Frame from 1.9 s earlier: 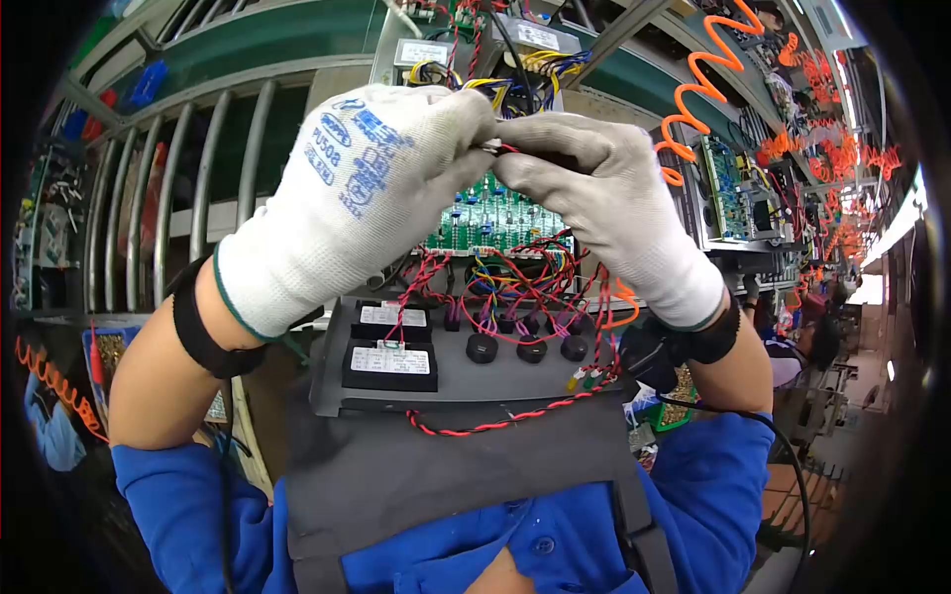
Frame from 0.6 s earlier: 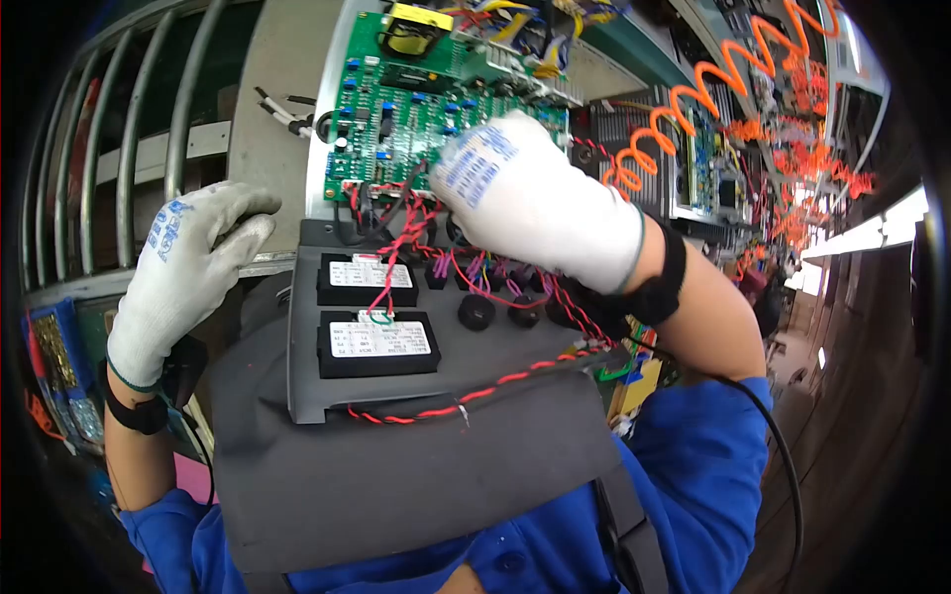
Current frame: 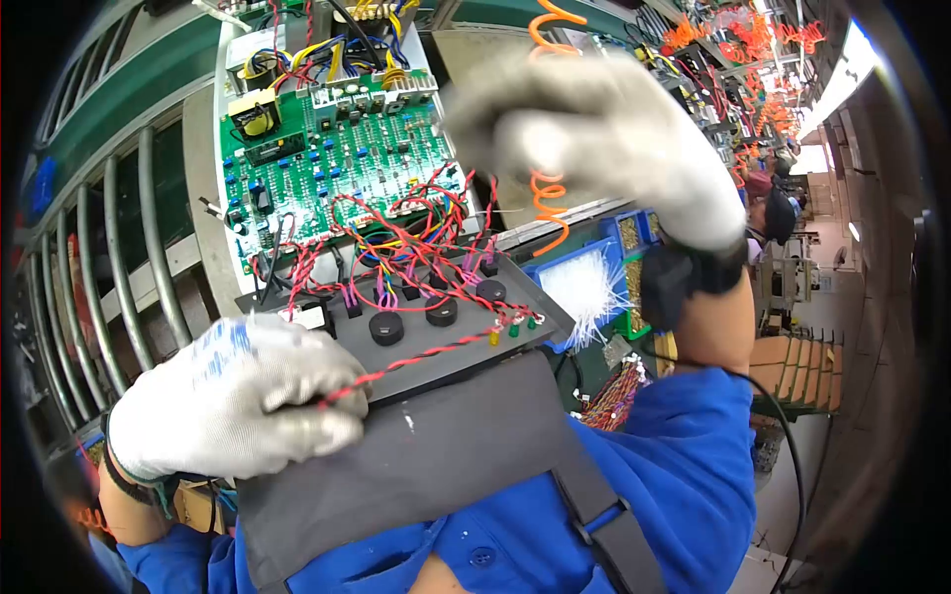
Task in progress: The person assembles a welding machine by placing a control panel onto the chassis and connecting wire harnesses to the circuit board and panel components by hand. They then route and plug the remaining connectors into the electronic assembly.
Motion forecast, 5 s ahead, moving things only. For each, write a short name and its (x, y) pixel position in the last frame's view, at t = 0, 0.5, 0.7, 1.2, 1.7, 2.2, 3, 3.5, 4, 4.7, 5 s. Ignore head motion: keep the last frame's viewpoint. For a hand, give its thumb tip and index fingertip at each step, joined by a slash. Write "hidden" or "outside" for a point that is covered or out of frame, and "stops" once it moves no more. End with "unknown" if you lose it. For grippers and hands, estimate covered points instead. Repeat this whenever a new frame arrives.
long red and black twisted wire: (389, 368) (358, 180) (289, 163) (261, 63) outside (662, 109) (681, 51) (608, 145) (540, 131) (572, 87) (497, 119)
dark gray control panel: (389, 339) (389, 339) (389, 339) (389, 339) (389, 339) (390, 347) (372, 352) stops
left hand: (351, 428)/(346, 389) (269, 277)/(277, 267) (181, 261)/(202, 245) (41, 249)/(56, 237) (67, 127)/(86, 110) (247, 398)/(269, 330) (213, 305)/(271, 225) (314, 327)/(360, 291) (227, 234)/(255, 202) (227, 235)/(253, 127) (354, 104)/(391, 30)
right hand: (497, 180)/(436, 123) (369, 218)/(375, 232) (266, 154)/(295, 187) (461, 21)/(456, 66) outside (753, 5)/outside outside (631, 65)/(605, 81) (591, 146)/(578, 162) (622, 99)/(596, 145) (649, 157)/(603, 165)

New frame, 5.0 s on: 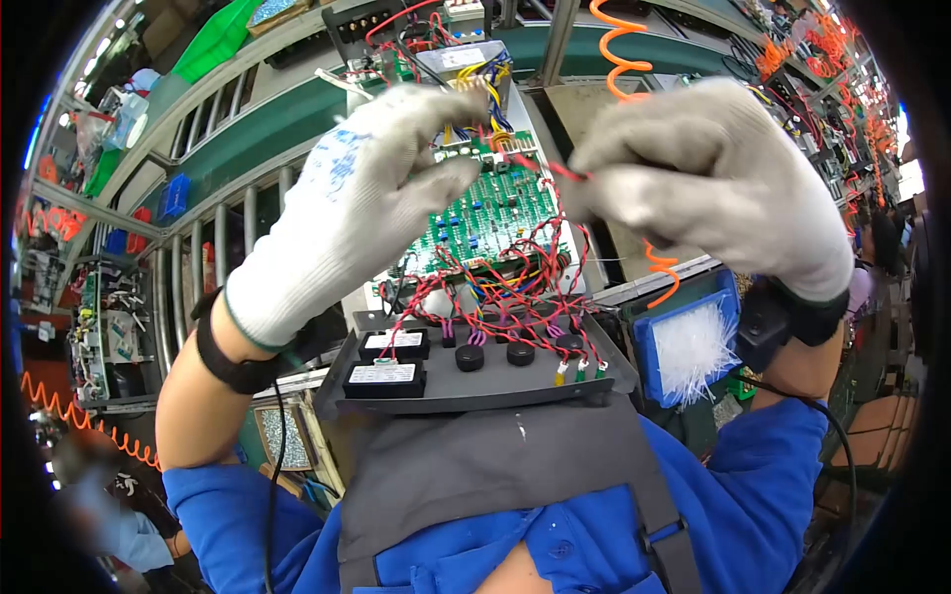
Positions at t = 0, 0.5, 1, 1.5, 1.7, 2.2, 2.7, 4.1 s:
long red and black twisted wire: (572, 175) (639, 177) (648, 182) (606, 231) (631, 240) (549, 238) (237, 345) (439, 481)
left hand: (445, 172)/(461, 118) (515, 206)/(523, 190) (540, 217)/(546, 202) (532, 269)/(536, 257) (517, 244)/(534, 228) (443, 139)/(454, 136) unknown
right hand: (625, 193)/(608, 205) (702, 193)/(679, 184) (701, 209)/(681, 183) (645, 229)/(637, 213) (662, 251)/(642, 220) (668, 288)/(616, 225) (472, 526)/(396, 497) (629, 186)/(613, 180)

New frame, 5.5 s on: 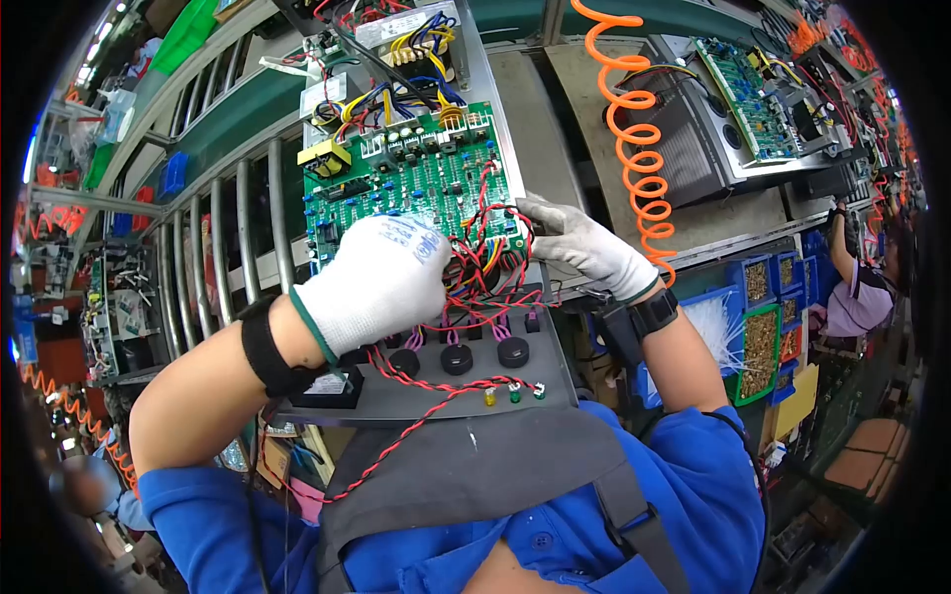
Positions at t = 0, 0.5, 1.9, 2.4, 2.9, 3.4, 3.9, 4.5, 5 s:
long red and black twisted wire: (349, 487) (337, 505) (340, 457) (338, 451) (341, 447) (334, 454) (338, 454) (344, 449) (352, 452)
left hand: (425, 275)/(414, 268) (394, 282)/(393, 277) (381, 280)/(379, 266) (384, 318)/(389, 303) (386, 311)/(385, 296) (390, 311)/(390, 302) (401, 301)/(401, 296) (409, 288)/(403, 289) (448, 275)/(434, 270)
right hand: (526, 252)/(503, 210) (518, 236)/(493, 208) (562, 229)/(552, 214) (525, 294)/(519, 289) (525, 301)/(527, 286) (518, 298)/(516, 288) (517, 303)/(512, 286) (518, 294)/(483, 278) (571, 228)/(550, 203)

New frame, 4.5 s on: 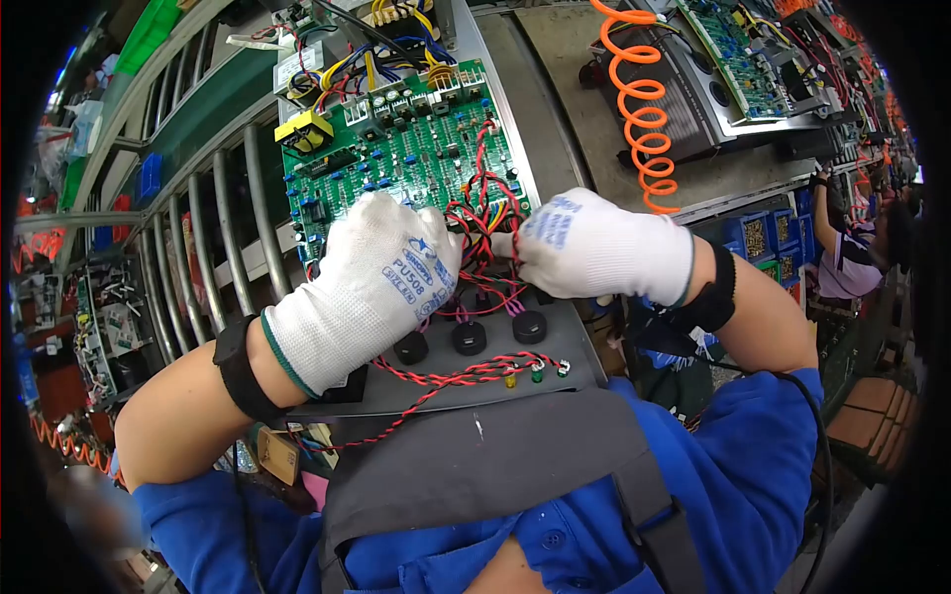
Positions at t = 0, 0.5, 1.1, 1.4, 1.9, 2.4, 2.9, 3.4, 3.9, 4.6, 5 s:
long red and black twisted wire: (357, 443) (365, 444) (374, 436) (363, 437) (357, 416) (467, 284) (522, 141) (502, 123) (561, 121) (589, 148) (517, 97)
left hand: (409, 259)/(403, 260) (449, 241)/(434, 237) (396, 243)/(393, 222) (359, 272)/(390, 246) (345, 293)/(344, 280) (384, 273)/(421, 238) (414, 255)/(438, 226) (411, 272)/(439, 247) (408, 256)/(428, 234) (387, 36)/(393, 25) (384, 50)/(386, 43)
right hand: (526, 256)/(486, 242) (575, 184)/(551, 160) (542, 183)/(528, 177) (559, 195)/(550, 195) (538, 190)/(553, 195) (575, 96)/(587, 102) (550, 102)/(553, 112) (520, 85)/(526, 94) outside (556, 89)/(553, 93) (502, 95)/(501, 87)

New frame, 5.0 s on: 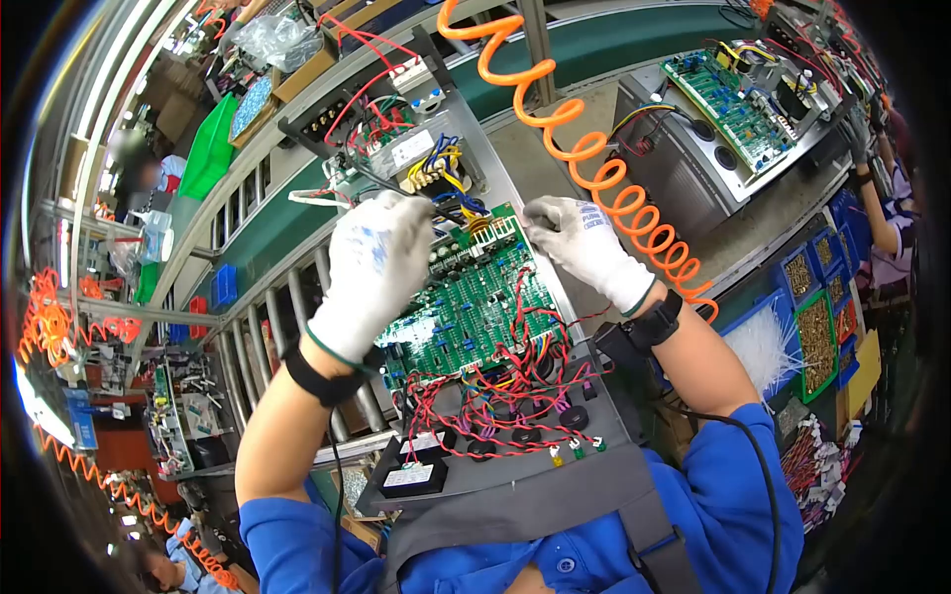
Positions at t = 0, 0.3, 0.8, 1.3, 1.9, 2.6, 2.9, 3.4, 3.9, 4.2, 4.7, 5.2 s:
long red and black twisted wire: (542, 238) (565, 231) (535, 243) (540, 247) (533, 233) (536, 244) (436, 234) (365, 255) (375, 187) (358, 200) (401, 181) (397, 189)
left hand: (425, 224)/(425, 214) (460, 240)/(464, 220) (384, 230)/(396, 220) (392, 231)/(413, 217) (403, 235)/(421, 222) (402, 231)/(400, 220) (315, 201)/(305, 197) (267, 206)/(263, 205) (341, 221)/(341, 218) (351, 218)/(341, 199) (343, 216)/(328, 196) (350, 228)/(354, 196)
right hand: (531, 232)/(531, 222) (586, 260)/(587, 221) (553, 250)/(558, 251) (525, 245)/(531, 255) (517, 238)/(520, 247) (634, 312)/(626, 285) (610, 454)/(590, 411) (361, 251)/(341, 189) (286, 133)/(295, 132) (269, 162)/(284, 156) (325, 169)/(339, 163) (297, 176)/(303, 168)

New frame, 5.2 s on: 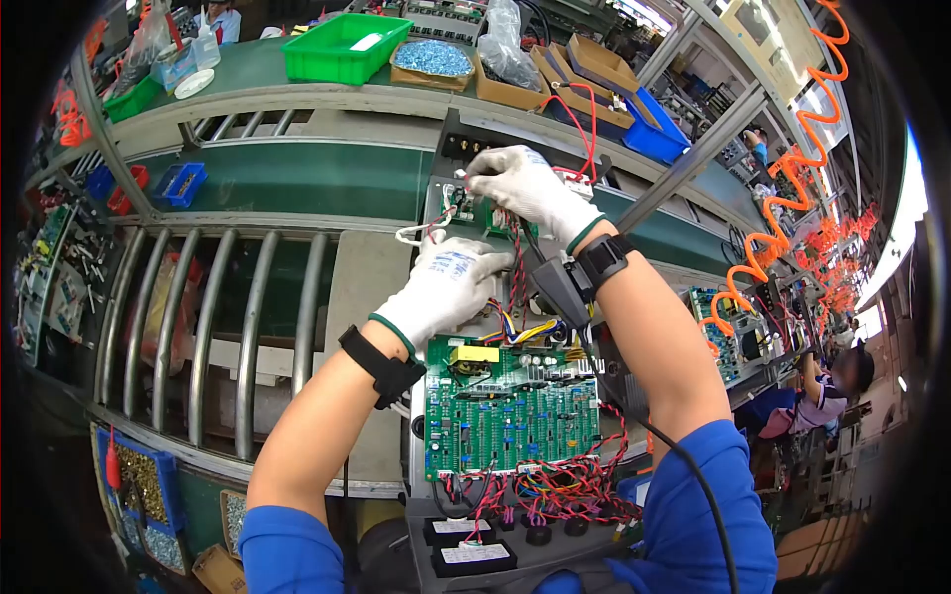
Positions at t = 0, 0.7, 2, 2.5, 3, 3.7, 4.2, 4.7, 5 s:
long red and black twisted wire: (517, 267) (520, 271) (516, 290) (543, 330) hidden hidden hidden hidden hidden
red and black twisted indicator wire: hidden hidden hidden hidden (556, 498) (648, 480) (687, 440) (653, 474) (615, 471)
dark gray control panel: (535, 542) (535, 542) (535, 542) (535, 542) (541, 558) (549, 560) stops
left hand: (486, 279)/(504, 252) (465, 260)/(462, 250) (470, 260)/(465, 256) (427, 512)/(400, 470) (460, 560)/(443, 531) (577, 480)/(580, 453) (557, 511)/(570, 473) (542, 459)/(581, 393) (592, 473)/(595, 453)
right hand: (474, 187)/(472, 181) (477, 214)/(476, 209) (471, 213)/(466, 201) (687, 464)/(688, 459) (624, 519)/(633, 481) (693, 403)/(701, 374) (823, 306)/(810, 261) (667, 483)/(630, 487) (688, 472)/(658, 453)

